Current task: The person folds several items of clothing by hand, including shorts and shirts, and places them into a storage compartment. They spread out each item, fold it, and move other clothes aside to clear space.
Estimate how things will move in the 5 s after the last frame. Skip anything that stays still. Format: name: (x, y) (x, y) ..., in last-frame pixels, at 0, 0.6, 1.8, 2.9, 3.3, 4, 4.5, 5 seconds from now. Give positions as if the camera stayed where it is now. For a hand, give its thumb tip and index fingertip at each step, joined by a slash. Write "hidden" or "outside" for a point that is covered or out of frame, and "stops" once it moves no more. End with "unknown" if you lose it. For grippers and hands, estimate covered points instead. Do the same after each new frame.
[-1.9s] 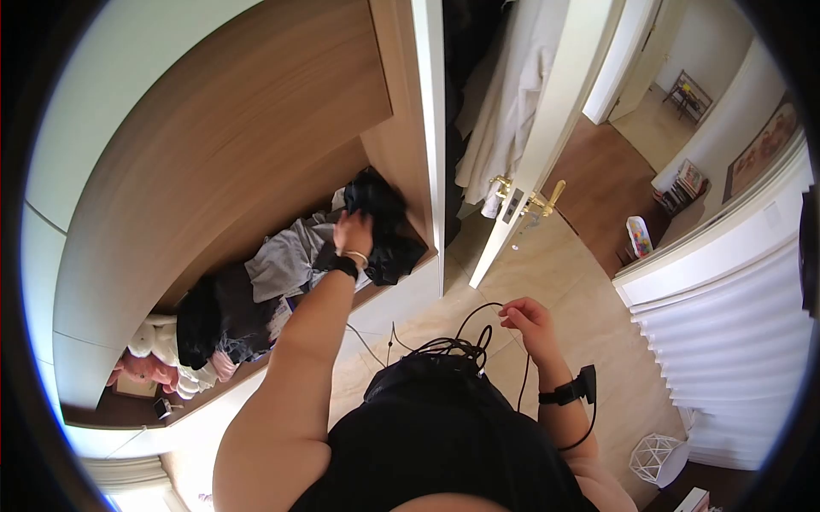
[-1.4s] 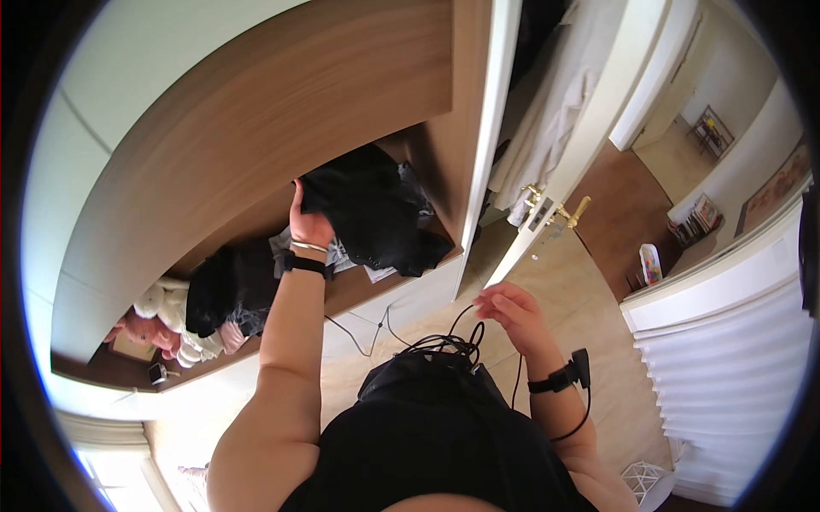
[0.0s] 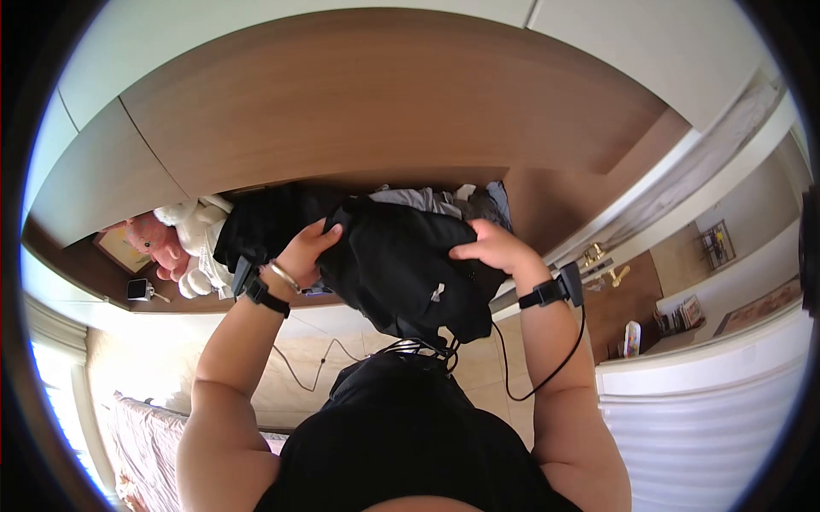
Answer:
black shorts with white logo: (404, 269) (389, 228) (408, 215) stops
gray long-sleeved shirt: (484, 206) (484, 206) (484, 206) (481, 213) (494, 212) (485, 267) (412, 248) (430, 257)
left hand: (340, 227)/(352, 222) (330, 188)/(337, 176) (400, 253)/(413, 231) (383, 268)/(386, 260) (381, 268)/(383, 264) (461, 275)/(479, 244) (323, 218)/(331, 221) (427, 290)/(417, 256)
right hand: (452, 255)/(447, 239) (432, 177)/(437, 162) (490, 274)/(498, 270) (482, 228)/(486, 210) (512, 210)/(517, 203) (578, 245)/(540, 232) (533, 231)/(538, 193) (503, 337)/(415, 204)

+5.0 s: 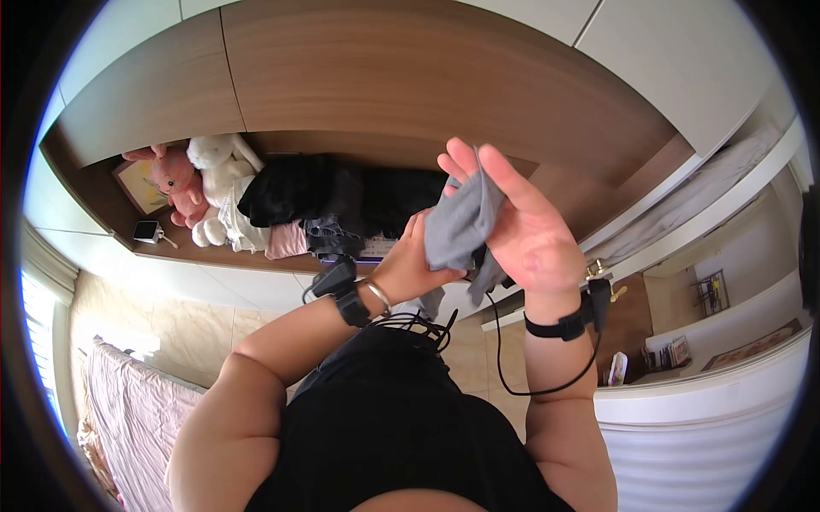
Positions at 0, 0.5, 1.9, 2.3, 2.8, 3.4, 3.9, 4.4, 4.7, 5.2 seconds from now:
gray long-sleeved shirt: (459, 228) (423, 231) (392, 215) (388, 221) (379, 205) (375, 208) (358, 215) (374, 201) (404, 210) (427, 255)
left hand: (454, 254)/(450, 222) (415, 199)/(430, 199) (341, 187)/(336, 184) (341, 209)/(330, 183) (317, 178)/(323, 167) (311, 181)/(315, 170) (376, 175)/(382, 112) (355, 207)/(381, 178) (382, 238)/(397, 228) (400, 251)/(422, 256)
right hand: (544, 250)/(487, 142) (468, 248)/(491, 185) (438, 191)/(446, 197) (442, 213)/(454, 198) (462, 190)/(462, 191) (457, 184)/(462, 175) (382, 173)/(380, 124) (400, 176)/(392, 157) (448, 169)/(448, 150) (462, 220)/(471, 205)

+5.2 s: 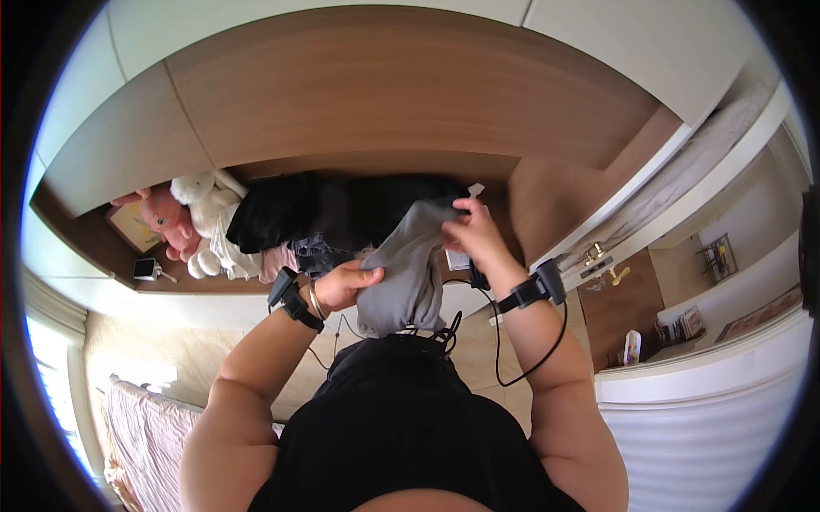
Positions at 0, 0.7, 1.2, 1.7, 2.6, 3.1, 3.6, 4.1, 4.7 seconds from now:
gray long-sleeved shirt: (409, 266) (428, 259) (386, 220) (348, 217) (342, 211) stops
small black garment: (479, 271) (479, 271) (479, 271) (487, 246) (492, 200) (481, 225) (359, 285) (326, 325) (334, 319)
illustrated paper calendar: (457, 259) (457, 259) (457, 259) (457, 259) (457, 259) (457, 259) (457, 259) (463, 248) (455, 233)
small orange tool: hidden hidden hidden hidden (501, 231) (501, 231) (492, 244) (477, 239) (468, 214)
left hand: (379, 268)/(405, 267) (425, 252)/(420, 237) (371, 229)/(369, 200) (354, 210)/(355, 183) (423, 231)/(427, 227) (483, 168)/(501, 178) (358, 266)/(359, 268) (274, 325)/(296, 313) (292, 329)/(303, 313)
right hand: (444, 225)/(452, 207) (433, 273)/(431, 253) (455, 243)/(455, 228) (501, 265)/(501, 261) (527, 208)/(518, 200) (534, 234)/(519, 231) (494, 250)/(499, 247) (480, 248)/(488, 244) (451, 250)/(468, 210)

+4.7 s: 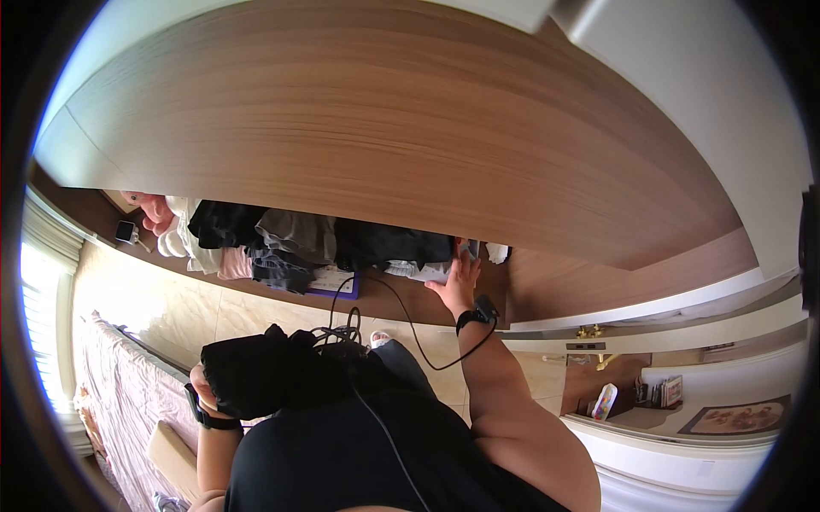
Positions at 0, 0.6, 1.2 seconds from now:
small black garment: (256, 371) (262, 369) (269, 358)
crumpled white tissue: (497, 252) (495, 245) (494, 269)
left hand: (213, 375)/(224, 362) (216, 379)/(230, 358) (227, 356)/(254, 323)
right hand: (429, 285)/(458, 245) (488, 245)/(489, 248) (486, 273)/(490, 271)

